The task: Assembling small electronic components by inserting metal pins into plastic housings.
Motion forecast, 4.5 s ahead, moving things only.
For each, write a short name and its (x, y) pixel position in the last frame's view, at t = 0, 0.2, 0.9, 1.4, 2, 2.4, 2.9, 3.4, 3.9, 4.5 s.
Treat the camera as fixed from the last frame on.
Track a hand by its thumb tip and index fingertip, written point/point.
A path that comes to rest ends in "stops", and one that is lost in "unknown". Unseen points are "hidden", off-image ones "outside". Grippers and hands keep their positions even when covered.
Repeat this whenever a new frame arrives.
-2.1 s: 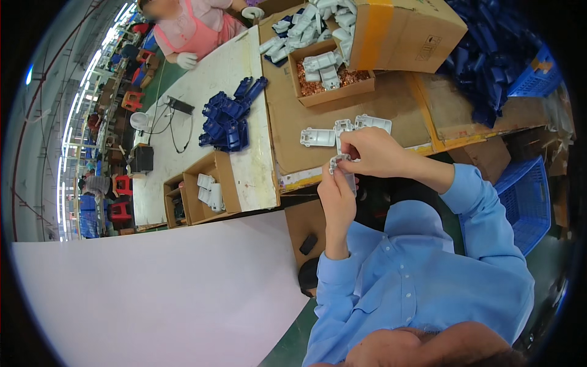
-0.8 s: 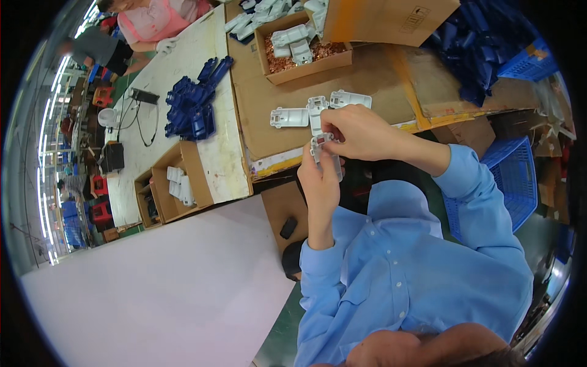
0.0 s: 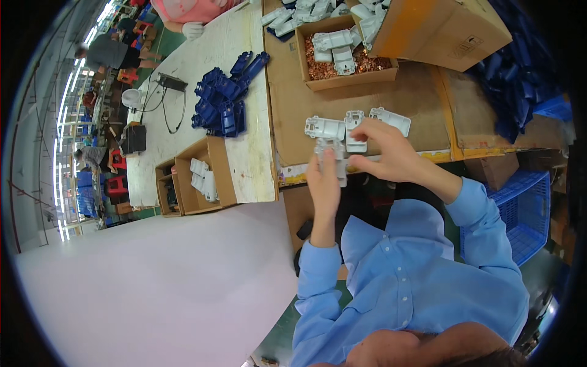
white plastic housing: (332, 159) (283, 116) (237, 46) (239, 44) hidden hidden hidden hidden hidden hidden
white plastic housing: (325, 128) (325, 128) (325, 128) (325, 128) (325, 128) (333, 129) (318, 138) (281, 199) (356, 193) (404, 230)
dark blue plastic housing: (256, 65) (256, 65) (256, 65) (239, 66) (243, 81) stops
left hand: (327, 151)/(334, 151) (275, 116)/(279, 112) (239, 46)/(219, 51) (253, 67)/(233, 72) (318, 135)/(310, 108) (327, 141)/(323, 117) (319, 148)/(300, 130) (256, 194)/(266, 173) (333, 172)/(356, 162) (403, 215)/(410, 209)
right hand: (358, 157)/(358, 139) (381, 135)/(383, 109) (386, 139)/(383, 113) (386, 137)/(385, 111) (323, 71)/(323, 67) (324, 74)/(323, 69) (319, 64)/(322, 62) (317, 61)/(322, 57) (402, 153)/(404, 152) (431, 227)/(430, 227)

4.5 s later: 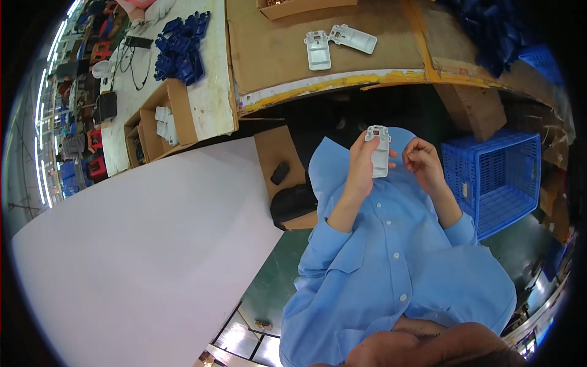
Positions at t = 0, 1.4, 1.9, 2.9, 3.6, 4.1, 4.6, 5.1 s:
white plastic housing: (378, 151) (355, 160) (352, 153) (327, 122) (336, 116) (337, 114) (330, 114) (305, 87)
left hand: (376, 137)/(384, 132) (333, 141)/(355, 130) (326, 130)/(353, 122) (324, 120)/(335, 100) (332, 106)/(346, 102) (333, 106)/(347, 104) (331, 106)/(341, 98) (309, 83)/(315, 77)
right hand: (411, 154)/(410, 154) (395, 158)/(395, 154) (384, 141)/(383, 136) (331, 109)/(339, 93) (339, 104)/(348, 94) (342, 106)/(348, 93) (340, 105)/(344, 91) (312, 78)/(316, 67)

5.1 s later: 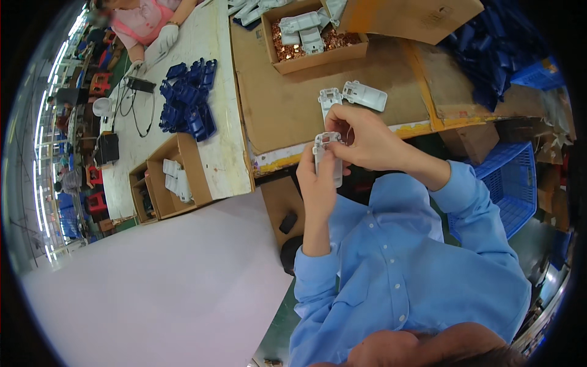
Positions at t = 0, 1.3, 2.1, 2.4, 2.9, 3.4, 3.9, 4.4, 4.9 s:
white plastic housing: (328, 158) (206, 44) (207, 45) hidden hidden hidden hidden hidden hidden
white plastic housing: (330, 103) (330, 103) (315, 124) (345, 151) (318, 149) (318, 141) (326, 137) (330, 141) (325, 148)
left hand: (329, 151)/(333, 143) (209, 45)/(197, 48) (325, 124)/(315, 118) (351, 148)/(341, 140) (327, 143)/(317, 133) (321, 138)/(316, 123) (329, 138)/(324, 117) (323, 137)/(330, 119) (319, 135)/(328, 131)
right hand: (333, 147)/(337, 135) (289, 50)/(289, 46) (290, 49)/(288, 45) (288, 46)/(290, 41) (293, 61)/(290, 57) (333, 135)/(334, 130) (333, 132)/(332, 123) (334, 128)/(341, 113) (328, 128)/(339, 118)

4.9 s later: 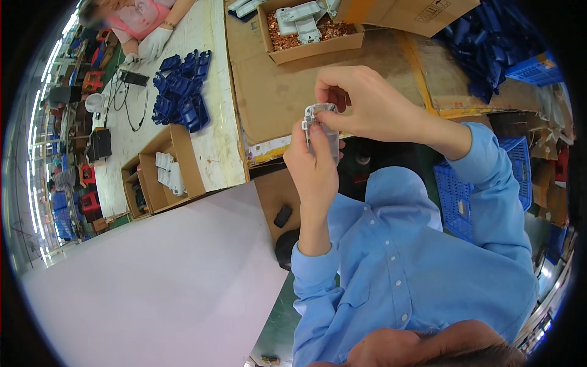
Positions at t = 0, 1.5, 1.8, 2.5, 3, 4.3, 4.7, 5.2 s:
white plastic housing: (323, 132) (315, 109) (218, 67) (212, 36) (199, 27) hidden hidden hidden
white plastic housing: (361, 86) (361, 86) (361, 86) (361, 86) (364, 87) (280, 144) (287, 141) (290, 136)
left hand: (316, 121)/(325, 118) (312, 116)/(310, 117) (223, 70)/(228, 77) (209, 39)/(196, 43) (355, 101)/(350, 79) (254, 143)/(263, 119) (259, 137)/(277, 113) (259, 127)/(282, 106)
right hand: (325, 113)/(335, 103) (321, 95)/(327, 82) (282, 30)/(280, 29) (284, 34)/(283, 30) (284, 32)/(284, 29) (289, 45)/(291, 45) (287, 40)/(292, 43) (288, 41)/(290, 40)

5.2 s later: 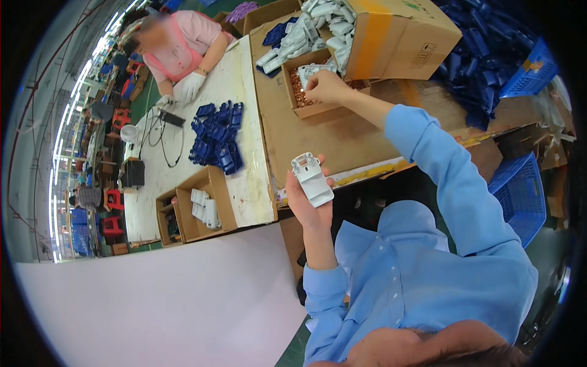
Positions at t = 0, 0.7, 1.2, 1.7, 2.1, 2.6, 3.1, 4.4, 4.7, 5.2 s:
white plastic housing: (312, 180) (309, 174) (327, 176) (336, 177) (334, 179) (334, 179) (336, 178) (345, 186) stops
left hand: (287, 173)/(305, 155) (285, 169)/(302, 152) (308, 168)/(326, 158) (315, 169)/(330, 156) (315, 170)/(331, 157) (314, 173)/(329, 157) (316, 173)/(329, 157) (339, 175)/(345, 169) (340, 175)/(344, 167) (345, 176)/(346, 167)
right hand: (308, 97)/(309, 95) (320, 119)/(321, 117) (342, 169)/(343, 169) (343, 167)/(342, 164) (343, 171)/(341, 167) (340, 170)/(338, 167) (338, 168)/(336, 165) (342, 167)/(349, 158) (345, 168)/(351, 159) (349, 171)/(352, 159)

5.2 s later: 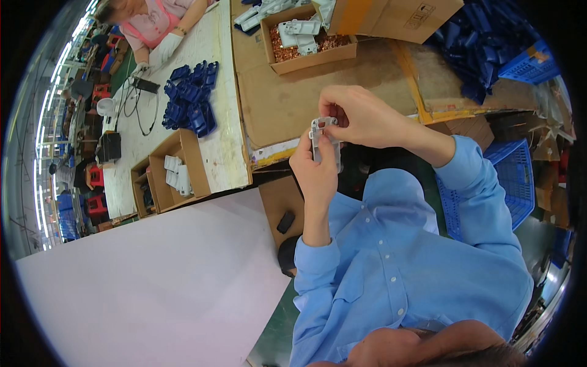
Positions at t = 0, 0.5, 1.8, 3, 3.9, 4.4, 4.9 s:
white plastic housing: (327, 143) (284, 110) (189, 40) stops
white plastic housing: (302, 28) (302, 28) (274, 32) (353, 176) (308, 155) (316, 138) (308, 135)
left hand: (325, 134)/(326, 124) (288, 125)/(289, 122) (239, 63)/(239, 60) (354, 168)/(354, 167) (308, 143)/(313, 143) (316, 126)/(318, 123) (308, 127)/(309, 121)
right hand: (329, 127)/(333, 115) (299, 97)/(300, 88) (279, 41)/(273, 16) (290, 40)/(286, 37) (306, 81)/(306, 80) (351, 114)/(351, 111) (339, 113)/(337, 109)

